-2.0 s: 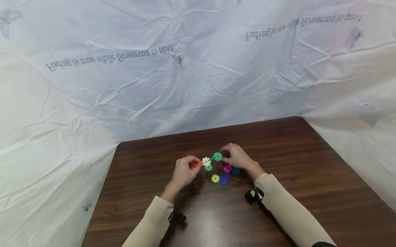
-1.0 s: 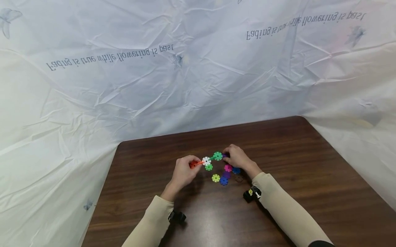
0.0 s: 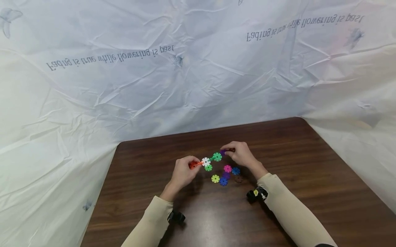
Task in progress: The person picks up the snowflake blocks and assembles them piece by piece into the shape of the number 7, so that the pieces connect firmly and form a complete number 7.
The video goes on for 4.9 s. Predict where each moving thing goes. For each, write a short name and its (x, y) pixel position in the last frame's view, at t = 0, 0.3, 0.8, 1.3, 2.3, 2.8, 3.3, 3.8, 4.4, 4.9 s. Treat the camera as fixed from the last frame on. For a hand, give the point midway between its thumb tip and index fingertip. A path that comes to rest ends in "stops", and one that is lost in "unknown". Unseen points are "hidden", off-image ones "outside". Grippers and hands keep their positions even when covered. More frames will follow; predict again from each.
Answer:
right hand: (225, 152) (225, 151) (226, 152) (226, 153) (226, 154) (225, 155) (225, 154) (224, 155) (221, 153) (214, 161)

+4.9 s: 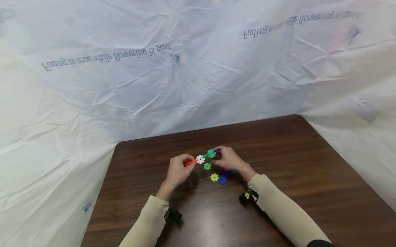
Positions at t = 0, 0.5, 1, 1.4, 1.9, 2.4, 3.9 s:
light green snowflake block: (207, 166) (207, 166) (207, 166) (207, 166) (209, 166) (212, 162) (227, 150)
right hand: (212, 159) (212, 168) (208, 168) (207, 168) (211, 167) (214, 163) (230, 149)

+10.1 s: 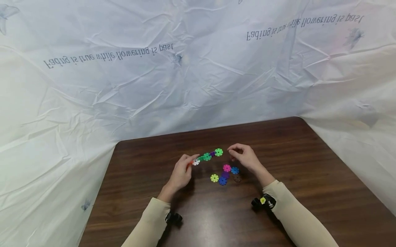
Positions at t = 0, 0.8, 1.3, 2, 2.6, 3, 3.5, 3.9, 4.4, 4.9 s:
purple snowflake block: (213, 154) (204, 150) (206, 154) (204, 159) (201, 161) stops
light green snowflake block: (218, 152) (208, 145) (210, 150) (209, 156) (206, 158) stops
pink snowflake block: (227, 168) (227, 168) (227, 168) (227, 168) (227, 168) (228, 167) (227, 166) (223, 162) (221, 159) (216, 156)
left hand: (196, 160) (196, 166) (199, 163) (205, 163) stops
right hand: (230, 152) (231, 153) (230, 156) (228, 164) (228, 168) (228, 169) (228, 166) (225, 162) (223, 157) (219, 156)

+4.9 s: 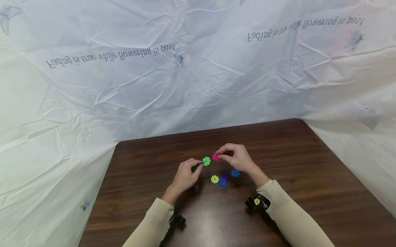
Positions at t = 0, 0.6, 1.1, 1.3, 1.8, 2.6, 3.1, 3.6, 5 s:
right hand: (219, 156) (215, 158) (213, 158) (213, 158) (212, 159) (214, 160) (220, 158) (227, 161) (234, 174)

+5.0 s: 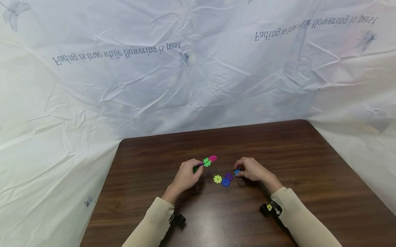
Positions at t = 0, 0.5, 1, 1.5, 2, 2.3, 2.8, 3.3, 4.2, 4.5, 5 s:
light blue snowflake block: (238, 172) (236, 170) (233, 168) (228, 161) (224, 158) (223, 158) (220, 159) (219, 160) (213, 158) stops
right hand: (237, 174) (236, 174) (233, 167) (229, 158) (226, 155) (225, 155) (222, 157) (220, 158) (232, 166) (238, 179) (243, 183)

